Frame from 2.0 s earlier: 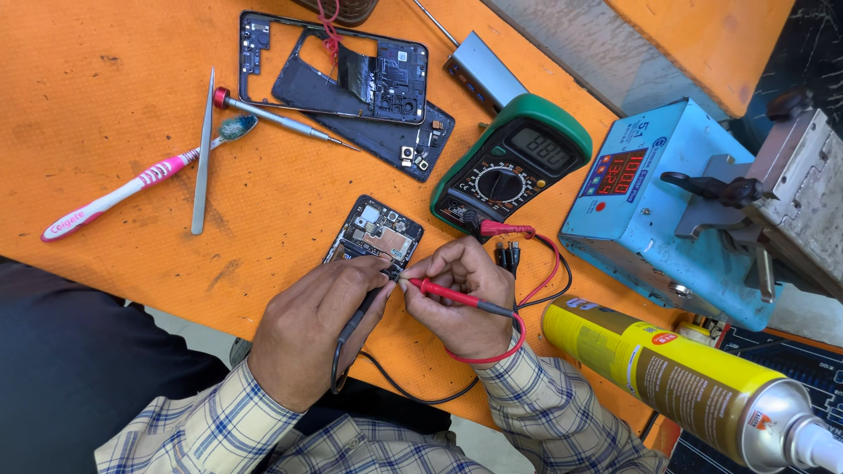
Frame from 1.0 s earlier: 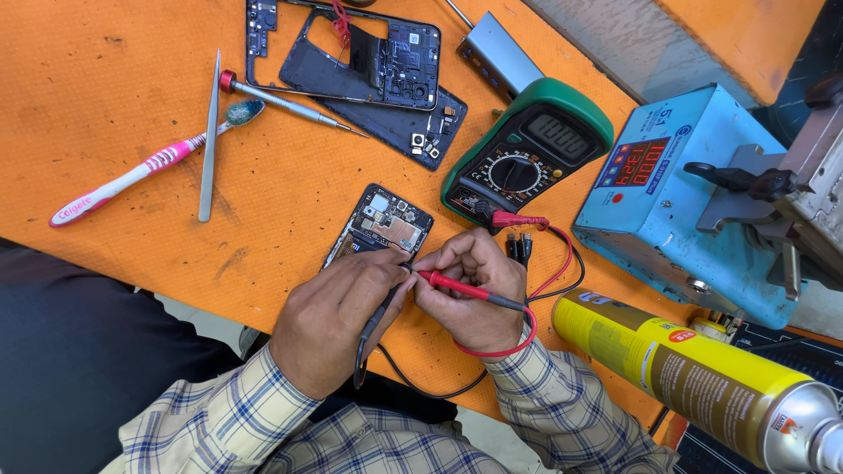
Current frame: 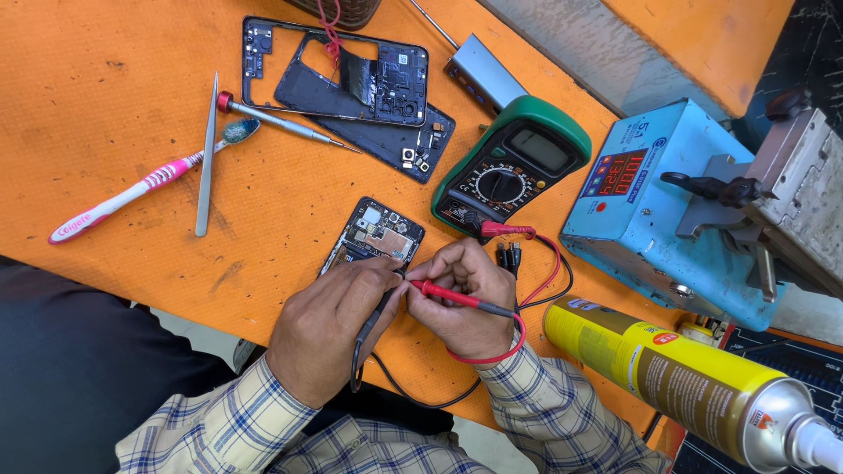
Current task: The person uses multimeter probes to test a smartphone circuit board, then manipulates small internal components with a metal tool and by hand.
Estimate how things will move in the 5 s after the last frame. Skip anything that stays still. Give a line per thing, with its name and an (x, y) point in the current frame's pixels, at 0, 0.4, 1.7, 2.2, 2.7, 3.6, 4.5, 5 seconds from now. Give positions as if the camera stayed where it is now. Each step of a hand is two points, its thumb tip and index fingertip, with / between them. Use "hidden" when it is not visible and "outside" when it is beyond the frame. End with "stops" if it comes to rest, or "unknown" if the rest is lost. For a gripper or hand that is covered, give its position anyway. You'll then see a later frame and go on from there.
red multimeter probe: (454, 296) (454, 296) (476, 298) (470, 309) (453, 307) (451, 329) stops
black multimeter probe: (374, 316) (374, 317) (306, 239) (298, 285) (278, 302) (307, 271) stops
left hand: (400, 294)/(383, 275) (400, 295)/(384, 274) (348, 234)/(334, 217) (344, 274)/(326, 261) (328, 285)/(309, 274) (346, 253)/(331, 246) (352, 247)/(333, 244) (353, 251)/(338, 244)
right hand: (410, 287)/(434, 271) (410, 287)/(434, 271) (427, 280)/(461, 271) (421, 290)/(454, 281) (407, 288)/(438, 283) (410, 302)/(442, 298) stops

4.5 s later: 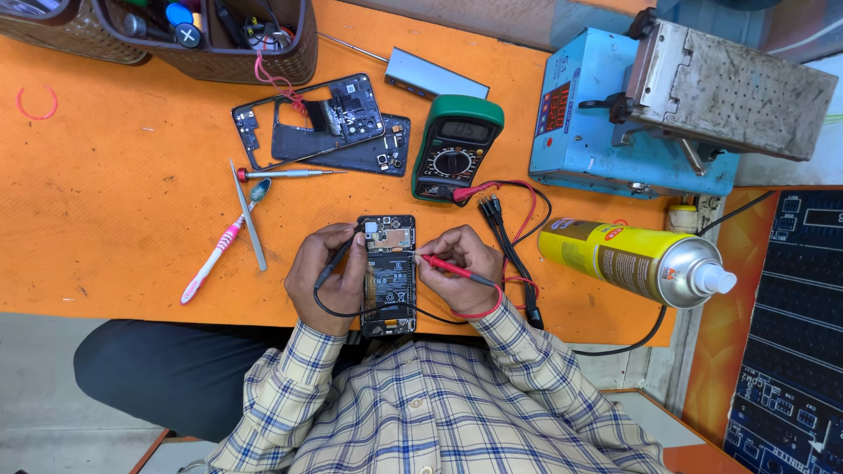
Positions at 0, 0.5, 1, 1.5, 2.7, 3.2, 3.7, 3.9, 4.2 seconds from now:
black multimeter probe: (336, 261) (335, 263) (344, 273) (345, 270) (350, 270) (363, 267) stops
left hand: (359, 236)/(346, 238) (360, 238)/(348, 237) (361, 245)/(350, 239) (364, 243)/(352, 238) (372, 242)/(363, 235) (387, 247)/(380, 238) (390, 243)/(382, 236) stops

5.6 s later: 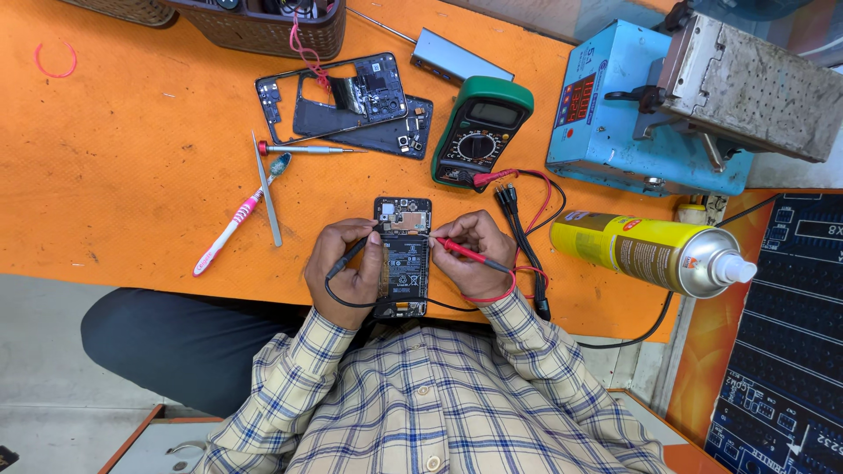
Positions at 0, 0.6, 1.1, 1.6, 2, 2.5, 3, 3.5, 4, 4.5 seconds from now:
black multimeter probe: (349, 255) (350, 257) (355, 258) (355, 258) (360, 265) stops
left hand: (375, 234)/(363, 233) (376, 239)/(363, 240) (384, 242)/(370, 242) (383, 241)/(369, 243) (384, 245)/(371, 245) stops

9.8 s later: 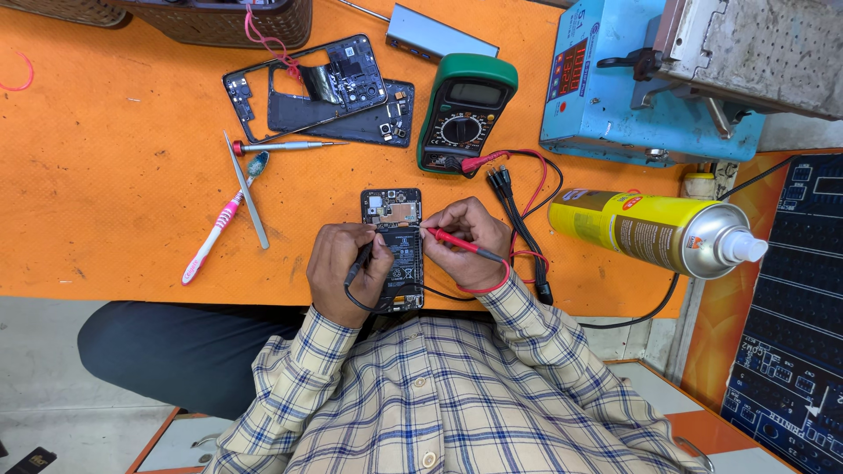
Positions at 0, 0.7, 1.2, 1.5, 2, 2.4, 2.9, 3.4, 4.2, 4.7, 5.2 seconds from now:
black multimeter probe: (358, 262) (348, 260) (352, 261) (353, 261) (349, 259) (351, 259) (354, 260) (354, 261) (342, 250) (354, 242) (355, 242)
left hand: (383, 237)/(369, 236) (376, 235)/(361, 235) (380, 238)/(365, 236) (380, 237)/(365, 236) (378, 235)/(363, 237) (380, 235)/(363, 236) (380, 236)/(367, 237) (379, 237)/(368, 237) (362, 222)/(355, 214) (374, 221)/(367, 208) (375, 221)/(367, 208)

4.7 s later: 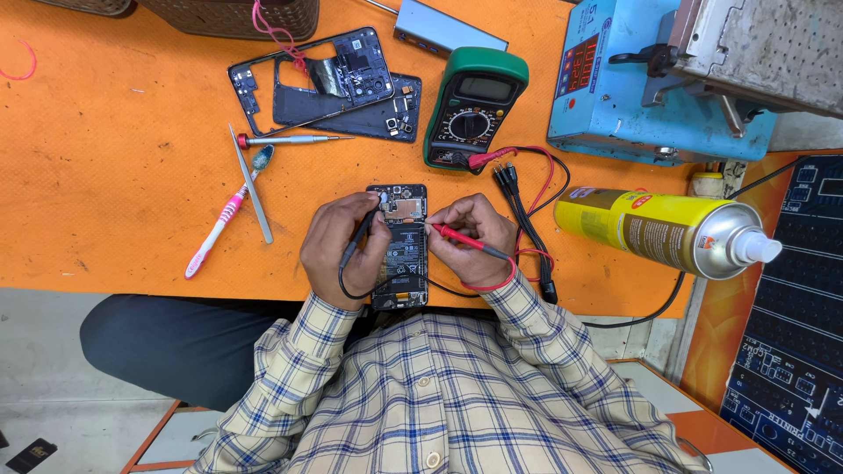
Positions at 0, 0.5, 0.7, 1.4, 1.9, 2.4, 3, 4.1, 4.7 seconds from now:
left hand: (378, 216)/(371, 203) (379, 216)/(371, 202) (378, 216)/(371, 204) (376, 212)/(365, 203) (376, 213)/(368, 203) (378, 213)/(371, 202) (378, 212)/(368, 202) (383, 214)/(374, 202) (365, 212)/(353, 201)

